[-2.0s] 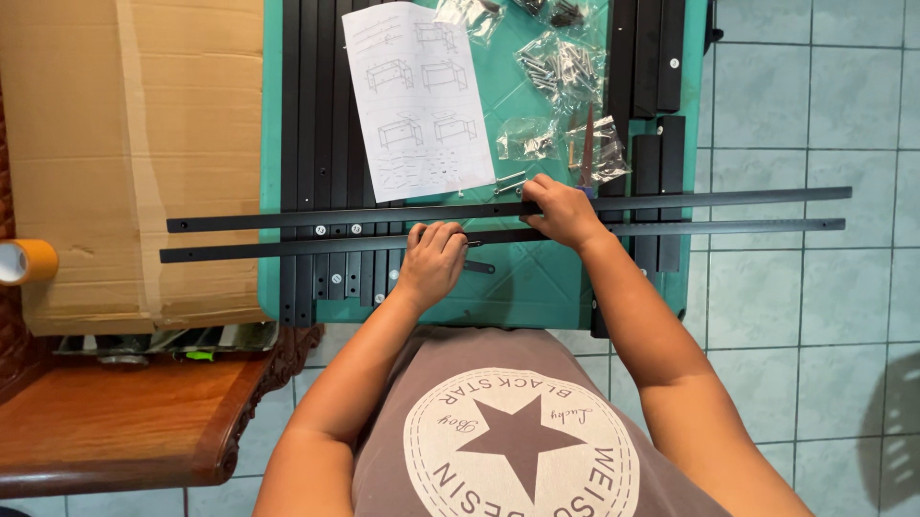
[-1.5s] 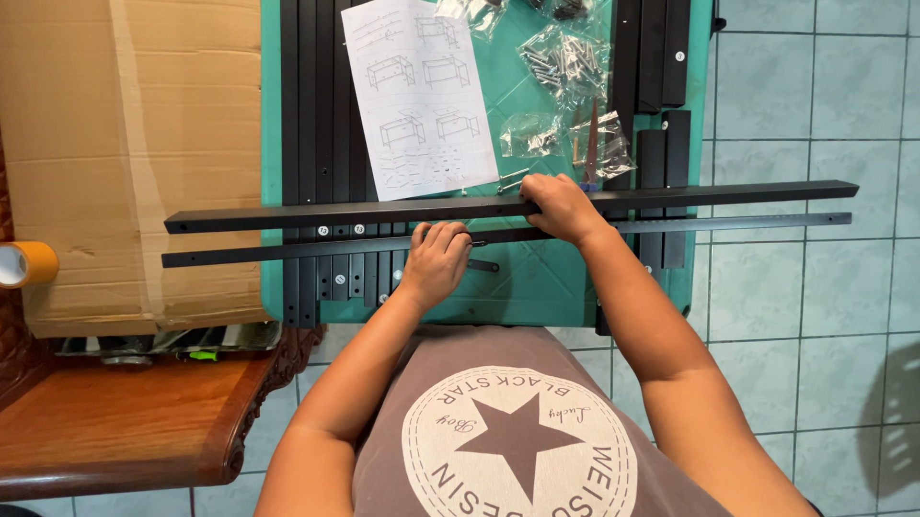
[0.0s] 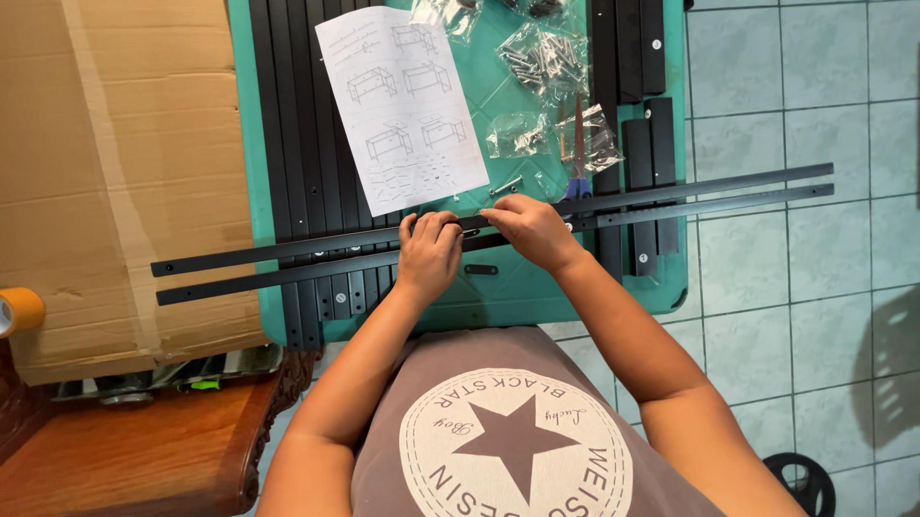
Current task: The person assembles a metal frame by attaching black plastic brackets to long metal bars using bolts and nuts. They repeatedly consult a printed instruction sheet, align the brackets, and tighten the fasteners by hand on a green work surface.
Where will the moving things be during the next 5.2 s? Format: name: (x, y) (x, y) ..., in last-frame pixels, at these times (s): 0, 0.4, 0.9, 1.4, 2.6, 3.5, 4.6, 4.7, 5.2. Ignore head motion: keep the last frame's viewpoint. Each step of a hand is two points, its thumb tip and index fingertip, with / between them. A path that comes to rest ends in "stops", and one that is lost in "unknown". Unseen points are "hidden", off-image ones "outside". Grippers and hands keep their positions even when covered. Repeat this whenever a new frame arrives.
small flat black bracket: (471, 233) (473, 230) (470, 224) hidden (498, 195) (534, 192) (529, 142) (519, 115) (494, 90)
small flat black bracket: (482, 269) (482, 269) (482, 269) (482, 269) (482, 269) (481, 259) (488, 135) (485, 125) (480, 109)
left hand: (460, 237)/(458, 232) (462, 235)/(459, 230) (461, 228)/(458, 226) (474, 217)/(475, 208) (465, 221)/(460, 202) (485, 283)/(489, 271) (482, 117)/(482, 108) (480, 103)/(477, 95) (475, 99)/(472, 81)
right hand: (493, 222)/(485, 212) (495, 224)/(483, 212) (521, 211)/(523, 201) (538, 206)/(541, 207) (511, 196)/(514, 192) (547, 198)/(551, 201) (539, 153)/(541, 153) (530, 125)/(532, 126) (503, 98)/(509, 99)

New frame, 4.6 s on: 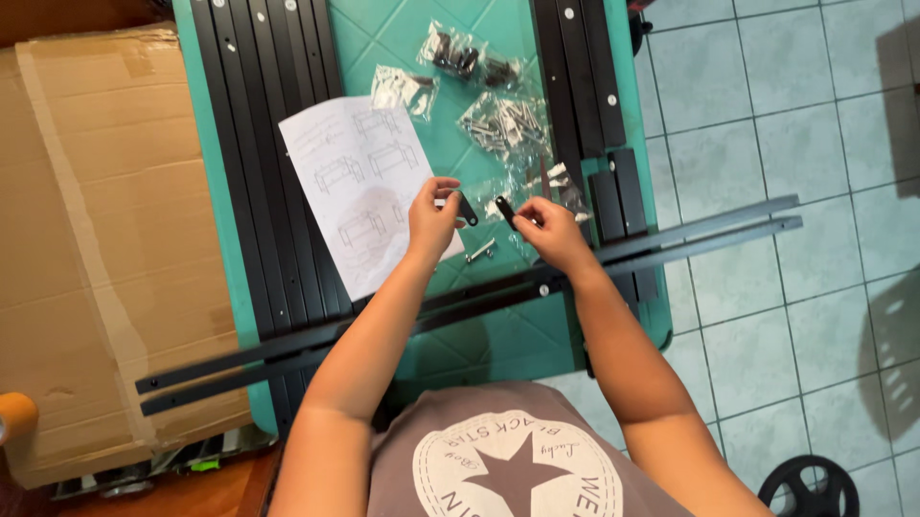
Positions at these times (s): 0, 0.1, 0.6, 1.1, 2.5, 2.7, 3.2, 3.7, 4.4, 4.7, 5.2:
long black metal bar: (483, 306) (483, 306) (483, 306) (483, 306) (483, 306) (483, 306) (483, 306) (505, 298) (517, 306) (520, 304) (537, 300)
small flat black bracket: (506, 211) (493, 186) (466, 158) (479, 148) stops
small flat black bracket: (466, 208) (461, 195) (455, 171) (458, 171) (463, 154) stops
left hand: (457, 194)/(457, 184) (454, 177)/(450, 169) (450, 167)/(444, 149) (451, 169)/(442, 147) (445, 293)/(441, 276) (441, 303)/(441, 287) (477, 319)/(477, 298) (478, 315)/(484, 292) (488, 349)/(488, 298) (481, 342)/(469, 302) (490, 342)/(452, 306)
right hand: (517, 220)/(518, 219) (504, 194)/(507, 193) (476, 164)/(482, 163) (488, 162)/(484, 150) (506, 227)/(517, 223) (522, 223)/(527, 219) (618, 264)/(617, 257) (611, 279)/(610, 274) (633, 296)/(624, 272) (641, 280)/(626, 274) (637, 289)/(614, 281)

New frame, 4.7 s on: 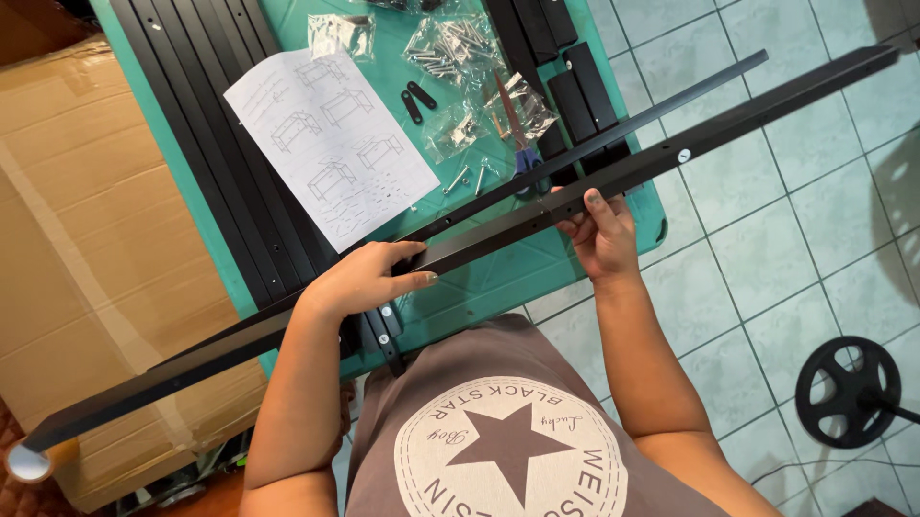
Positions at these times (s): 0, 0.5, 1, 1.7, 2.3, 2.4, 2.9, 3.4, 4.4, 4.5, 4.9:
long black metal bar: (482, 240) (492, 231) (506, 244) (511, 249) (453, 258) (444, 261) (432, 268) (432, 276) (415, 283) stops
left hand: (433, 281)/(423, 246) (438, 278)/(404, 253) (444, 278)/(420, 311) (475, 269)/(451, 309) (445, 277)/(401, 288) (439, 280)/(398, 284) (432, 279)/(403, 279) (485, 265)/(470, 249) (488, 259)/(479, 250) (488, 259)/(477, 249) (488, 260)/(469, 237)
right hand: (593, 186)/(579, 183) (581, 193)/(561, 192) (618, 174)/(600, 173) (603, 161)/(596, 167) (562, 196)/(555, 204) (554, 205)/(546, 210) (542, 207)/(544, 214) (502, 261)/(497, 229) (499, 249)/(505, 236) (498, 249)/(504, 237) (503, 192)/(499, 188)

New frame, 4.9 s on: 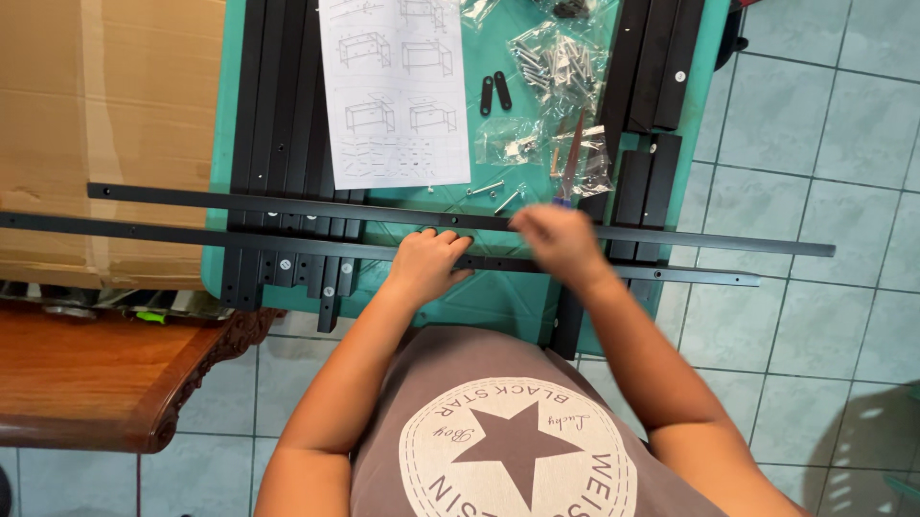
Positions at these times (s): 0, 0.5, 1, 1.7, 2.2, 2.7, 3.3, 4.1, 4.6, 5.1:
small flat black bracket: (503, 90) (501, 89) (523, 92) (473, 238) (461, 264) (462, 262) (461, 263) (453, 264) stops
left hand: (467, 275)/(463, 245) (464, 265)/(462, 238) (440, 251)/(440, 227) (441, 244)/(451, 224) (449, 273)/(451, 261) stops
right hand: (518, 224)/(516, 218) (500, 108)/(519, 100) (543, 111)/(543, 106) (514, 244)/(507, 238) (494, 267)/(490, 262) (489, 278)/(489, 259) (486, 277)/(486, 259) (482, 281)/(478, 259) stops

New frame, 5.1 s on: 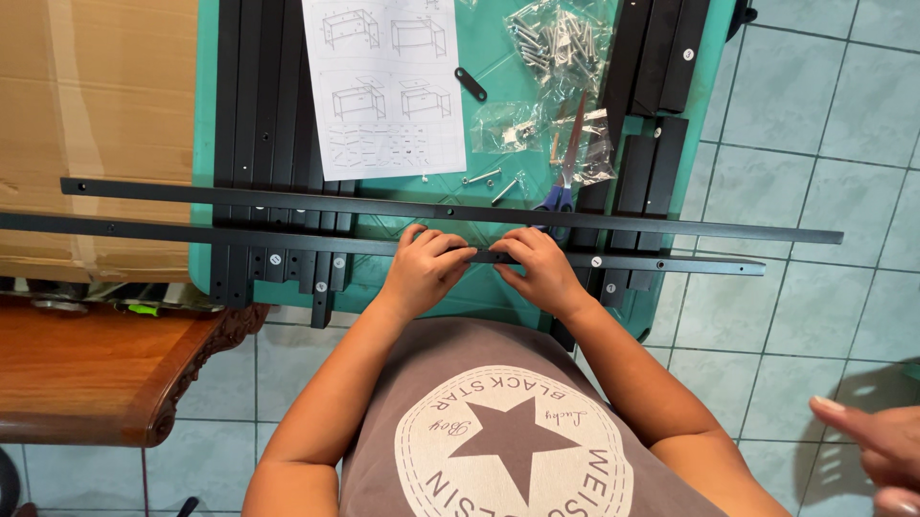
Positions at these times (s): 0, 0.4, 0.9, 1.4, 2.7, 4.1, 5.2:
long black metal bar: (387, 248) (387, 247) (386, 247) (387, 248) (423, 271) (423, 271) (407, 266)
printed instruction sheet: (384, 76) (384, 76) (384, 76) (384, 76) (418, 95) (409, 94) (416, 100)
left hand: (465, 264)/(471, 252) (467, 266)/(470, 249) (466, 264)/(469, 249) (466, 265)/(468, 250) (374, 120)/(350, 99) (361, 118)/(357, 110) (485, 273)/(486, 265)
right hand: (496, 269)/(494, 249) (498, 269)/(499, 248) (498, 267)/(498, 249) (496, 268)/(498, 249) (451, 180)/(439, 126) (419, 116)/(398, 44) (515, 266)/(514, 258)

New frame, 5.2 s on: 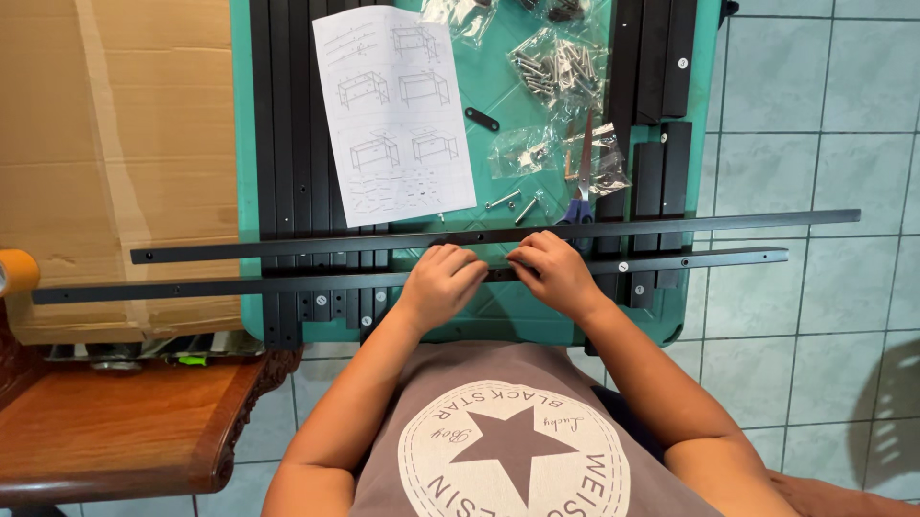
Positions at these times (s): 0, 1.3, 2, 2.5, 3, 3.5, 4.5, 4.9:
long black metal bar: (496, 236) (491, 232) (503, 238) (493, 237) (461, 226) (502, 232) (499, 247) (502, 248)
left hand: (483, 275)/(482, 266) (453, 246)/(454, 226) (457, 248)/(452, 231) (451, 250)/(450, 227) (454, 245)/(446, 212) (463, 247)/(438, 228) (470, 261)/(445, 245) (468, 263)/(448, 245)
right hand: (512, 265)/(510, 258) (549, 237)/(545, 224) (492, 261)/(483, 247) (495, 263)/(488, 239) (513, 245)/(495, 206) (493, 253)/(481, 240) (497, 264)/(488, 254) (498, 264)/(491, 255)

